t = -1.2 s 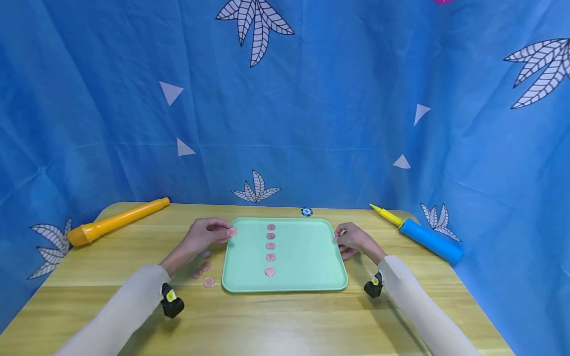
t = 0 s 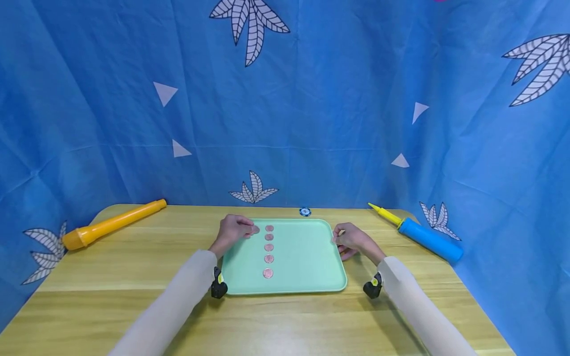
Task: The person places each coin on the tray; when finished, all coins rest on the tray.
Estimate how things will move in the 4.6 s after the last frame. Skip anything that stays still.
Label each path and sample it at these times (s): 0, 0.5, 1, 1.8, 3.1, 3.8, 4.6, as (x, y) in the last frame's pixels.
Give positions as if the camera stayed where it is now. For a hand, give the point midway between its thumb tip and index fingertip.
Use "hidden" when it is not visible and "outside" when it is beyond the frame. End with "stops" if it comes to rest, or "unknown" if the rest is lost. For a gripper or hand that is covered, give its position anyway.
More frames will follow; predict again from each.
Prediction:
left hand: (258, 227) (254, 227) (255, 226) (261, 232) (209, 234) (206, 256) (207, 255)

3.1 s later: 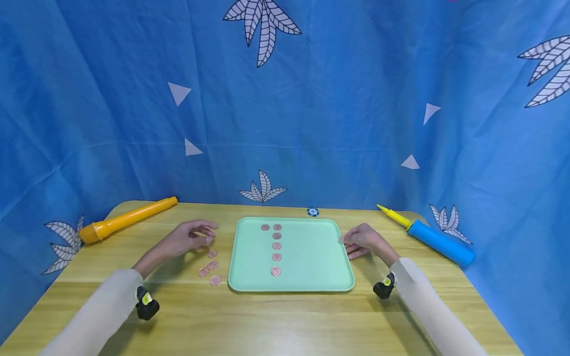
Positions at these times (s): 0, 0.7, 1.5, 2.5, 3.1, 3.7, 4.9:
copper coin: (212, 254) (212, 254) (210, 255) (215, 243) (232, 237) (239, 232) (262, 235)
left hand: (219, 231) (215, 253) (216, 252) (221, 238) (236, 232) (241, 228) (265, 233)

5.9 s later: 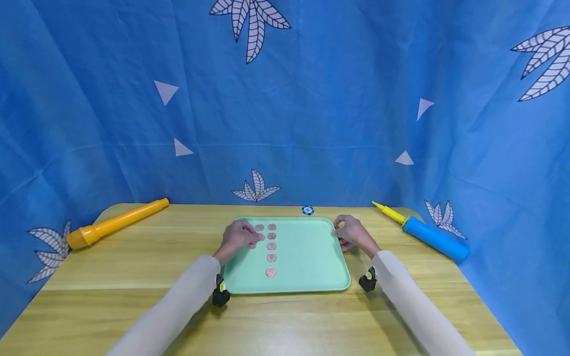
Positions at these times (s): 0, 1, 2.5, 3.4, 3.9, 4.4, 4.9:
copper coin: (209, 283) (209, 283) (207, 272) (197, 255) (195, 252) (196, 241) (226, 236)
left hand: (260, 235) (247, 222) (212, 263) (202, 251) (201, 251) (201, 237) (230, 231)

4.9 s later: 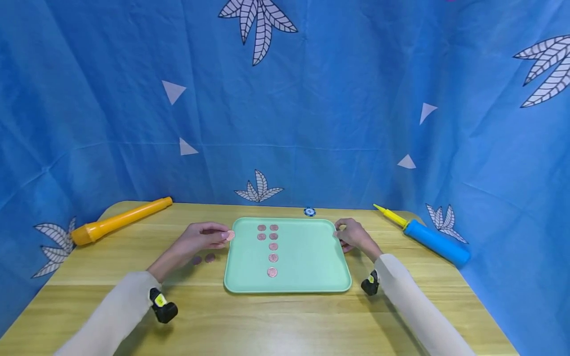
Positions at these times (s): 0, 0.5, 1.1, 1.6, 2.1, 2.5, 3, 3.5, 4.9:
copper coin: (229, 235) (249, 237) (257, 245) (261, 246) stops
left hand: (233, 231) (251, 233) (261, 241) (262, 244) (263, 243) (262, 243) (255, 234) (235, 229) (201, 254)

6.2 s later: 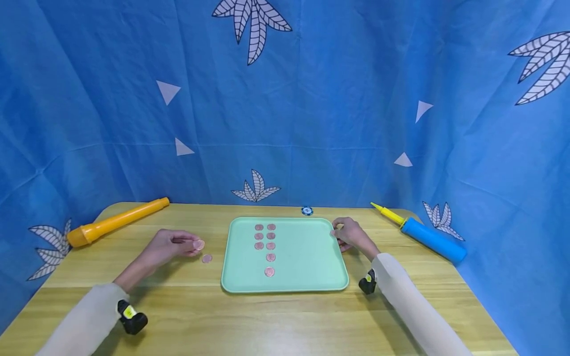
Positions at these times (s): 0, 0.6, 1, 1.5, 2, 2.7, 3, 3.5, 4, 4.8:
copper coin: (199, 244) (218, 239) (230, 239) (248, 251) (257, 256) stops
left hand: (204, 241) (222, 235) (234, 237) (251, 249) (258, 253) (261, 254) (259, 254) (247, 241) (207, 235) (213, 256)

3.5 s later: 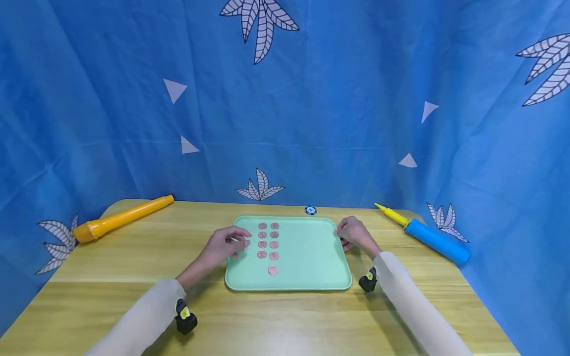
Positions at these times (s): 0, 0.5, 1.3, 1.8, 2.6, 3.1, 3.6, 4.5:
copper coin: (211, 256) (211, 256) (210, 256) (207, 253) (230, 246) (247, 264) (257, 268) (258, 268)
left hand: (251, 239) (211, 233) (217, 253) (215, 253) (237, 241) (253, 259) (261, 262) (261, 264)

